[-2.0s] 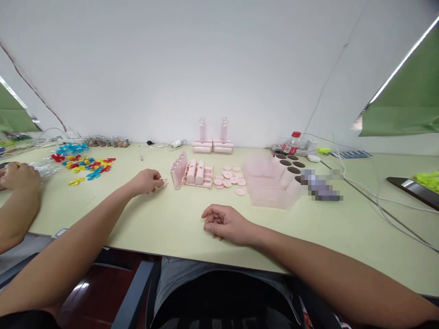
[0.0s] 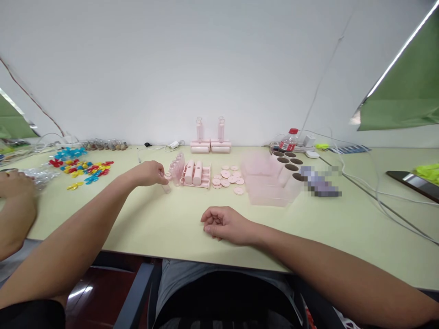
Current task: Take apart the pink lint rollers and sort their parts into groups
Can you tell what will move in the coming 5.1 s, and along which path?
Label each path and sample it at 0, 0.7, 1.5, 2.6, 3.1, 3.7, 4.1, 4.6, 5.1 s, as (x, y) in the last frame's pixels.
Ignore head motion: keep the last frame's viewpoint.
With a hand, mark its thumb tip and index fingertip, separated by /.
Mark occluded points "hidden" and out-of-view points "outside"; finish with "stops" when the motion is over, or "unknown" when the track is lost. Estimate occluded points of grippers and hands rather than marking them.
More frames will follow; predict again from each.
pink lint roller frame: (221, 143) (221, 143) (221, 143) (228, 131) (233, 167) (210, 163) (212, 165) (217, 170) (219, 172)
clear pink roller handle: (221, 130) (221, 130) (221, 130) (222, 118) (213, 167) (200, 172) hidden hidden hidden
translucent pink roller cover: (221, 149) (221, 149) (221, 149) (228, 138) (243, 169) (280, 150) (283, 157) (279, 184) (276, 188)
white lint roll: hidden hidden hidden hidden hidden (217, 155) (220, 158) (226, 164) (228, 167)
left hand: (189, 183)/(184, 179) (190, 175)/(190, 170) (200, 139)/(199, 132) (239, 110)/(240, 111) (224, 170)/(223, 171) (228, 171)/(224, 176) (232, 175)/(229, 177) (237, 180)/(235, 179) (237, 183)/(232, 183)
right hand: (225, 233)/(224, 225) (227, 232)/(224, 226) (225, 232)/(221, 226) (231, 201)/(229, 193) (261, 173)/(263, 157) (298, 151)/(308, 134) (300, 161)/(302, 145) (295, 184)/(308, 179) (302, 197)/(302, 197)

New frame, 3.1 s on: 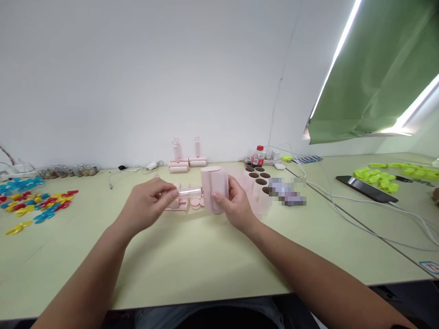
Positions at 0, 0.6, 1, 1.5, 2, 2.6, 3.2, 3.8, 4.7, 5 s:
pink lint roller frame: (206, 190) (182, 189) (183, 190) (188, 196) (190, 198) (193, 203) (198, 207) (192, 217) (183, 238) (183, 238)
clear pink roller handle: (187, 191) (172, 198) hidden hidden hidden hidden hidden (176, 235) hidden hidden
translucent pink roller cover: (219, 190) (251, 168) (256, 174) (256, 201) stops
white lint roll: hidden (190, 178) (193, 181) (200, 187) (202, 190) (207, 196) (213, 199) (209, 214) (215, 199) (216, 200)
left hand: (198, 193)/(198, 194) (202, 194)/(199, 200) (206, 198)/(205, 200) (211, 203)/(210, 202) (211, 206)/(208, 206) (214, 210)/(209, 212) (221, 213)/(217, 212) (218, 214)/(215, 201) (219, 204)/(223, 207) (223, 212)/(227, 212)
right hand: (234, 193)/(236, 177) (266, 169)/(272, 153) (270, 178)/(270, 162) (269, 199)/(280, 193) (277, 211)/(278, 211) (280, 208)/(277, 209) (250, 219)/(248, 196) (225, 227)/(225, 210) (231, 213)/(234, 203) (233, 215)/(235, 202)

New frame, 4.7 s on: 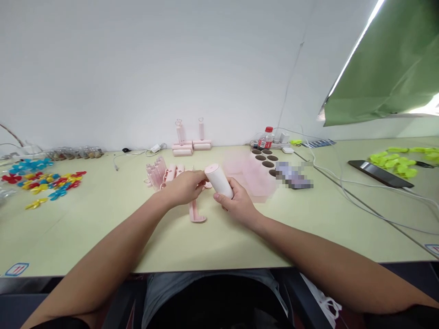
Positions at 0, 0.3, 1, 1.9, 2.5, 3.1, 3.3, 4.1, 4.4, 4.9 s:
white lint roll: (219, 181) (220, 182) (219, 188) (225, 195) (225, 184) (218, 188) (214, 186) (212, 185) (205, 174) (199, 169)
round pink end cap: (211, 168) (211, 172) (203, 181) (204, 194) (201, 179) hidden hidden hidden hidden hidden
round pink end cap: hidden hidden hidden hidden hidden hidden hidden (225, 196) (222, 198) (214, 199)
left hand: (224, 186)/(227, 188) (227, 194)/(231, 193) (223, 189)/(226, 179) (228, 196)/(232, 188) (226, 181)/(224, 176) (233, 180)/(227, 185) (229, 175)/(223, 182) (227, 175)/(222, 180) (217, 167)/(214, 173) (210, 162)/(207, 170)
right hand: (235, 194)/(239, 185) (238, 196)/(240, 185) (241, 201)/(237, 186) (249, 204)/(241, 198) (249, 181)/(246, 183) (243, 189)/(237, 182) (246, 194)/(232, 182) (247, 194)/(234, 181) (246, 203)/(234, 191) (236, 196)/(245, 177)

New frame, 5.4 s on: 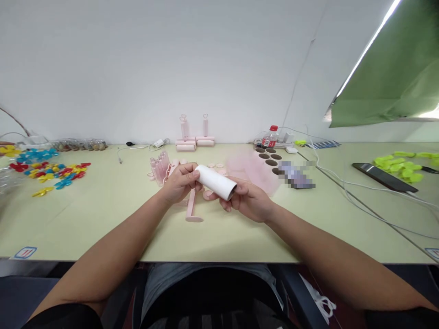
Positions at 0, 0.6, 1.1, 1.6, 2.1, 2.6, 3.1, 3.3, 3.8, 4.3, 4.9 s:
pink lint roller frame: (191, 205) (191, 205) (191, 205) (191, 205) (195, 207) (213, 193) (226, 186) (226, 180) (205, 147) (189, 166) (188, 176)
clear pink roller handle: (176, 202) (176, 202) (176, 202) (176, 202) (179, 205) (200, 193) (211, 189) (209, 188) (215, 215) (213, 217) (212, 216)
white lint roll: (216, 182) (277, 159) (289, 171) (282, 166) stops
left hand: (222, 172)/(217, 179) (226, 174)/(227, 174) (229, 176)/(228, 178) (217, 174)/(215, 180) (211, 209)/(212, 206) (235, 197)/(233, 197) (242, 193)/(246, 183) (243, 191)/(244, 186) (247, 223)/(245, 218) (245, 225)/(245, 219) (245, 222)/(244, 215)
right hand: (253, 188)/(236, 183) (292, 165)/(297, 142) (303, 175)/(307, 174) (301, 180)/(297, 170) (291, 169)/(288, 162) (235, 186)/(230, 184) (245, 180)/(243, 178) (251, 173)/(253, 173) (234, 144)/(234, 140) (218, 160)/(209, 155) (218, 167)/(208, 167)

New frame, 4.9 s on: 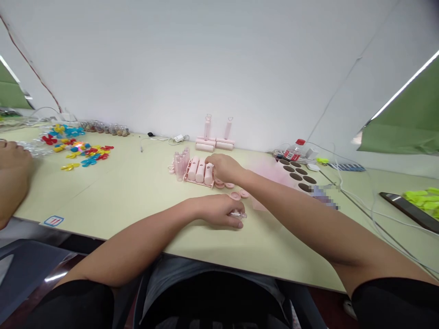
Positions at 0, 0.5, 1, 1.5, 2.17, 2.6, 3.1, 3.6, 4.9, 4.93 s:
clear pink roller handle: (237, 215) (217, 172) (189, 164) (171, 159) (173, 166) (176, 164) (175, 163) (177, 164) hidden hidden
small pink connector piece: hidden (222, 187) (224, 214) (219, 216) (219, 217) (218, 217) (217, 213) (219, 217) (161, 155) (161, 155)
left hand: (264, 227)/(261, 220) (242, 156)/(240, 164) unknown
right hand: (238, 168)/(227, 166) (244, 193)/(242, 193) (232, 227)/(242, 227) (227, 227)/(235, 228) (228, 230)/(235, 228) (228, 230)/(234, 227) (230, 222)/(232, 218) (233, 203)/(234, 217) (226, 223)/(223, 219) (226, 223)/(223, 219)

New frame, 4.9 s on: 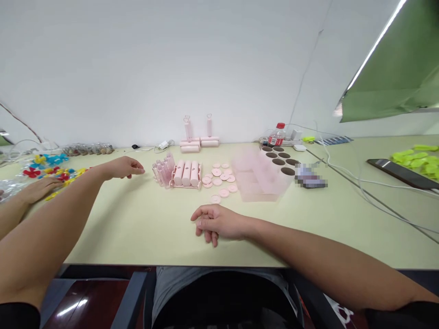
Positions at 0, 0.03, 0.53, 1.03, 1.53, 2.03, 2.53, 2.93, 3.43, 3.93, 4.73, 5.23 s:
pink lint roller: (190, 143) (190, 143) (190, 143) (191, 142) (208, 118) (217, 169) (185, 155) (192, 159) (194, 161) (195, 163) (218, 176) (212, 195)
translucent pink roller cover: (190, 149) (190, 149) (190, 149) (191, 147) (219, 123) (228, 172) (245, 157) (250, 169) (251, 176) (251, 176) (254, 175) (254, 175)
left hand: (167, 174)/(165, 173) (166, 169)/(163, 169) (204, 127)/(204, 111) (208, 131)/(208, 128) (189, 91)/(188, 90) (231, 168)/(229, 164) (201, 146)/(202, 148) (207, 149)/(208, 153) (208, 150)/(208, 153) (210, 152)/(211, 155) (231, 180)/(224, 183) (245, 194)/(235, 184)
right hand: (216, 227)/(214, 223) (216, 227)/(214, 223) (213, 230)/(211, 225) (213, 231)/(211, 227) (239, 173)/(246, 157) (246, 176)/(253, 155) (272, 161)/(274, 147) (284, 177)/(287, 181) (276, 187)/(278, 191) (275, 187)/(274, 188) (235, 188)/(236, 177) (232, 206)/(236, 199)

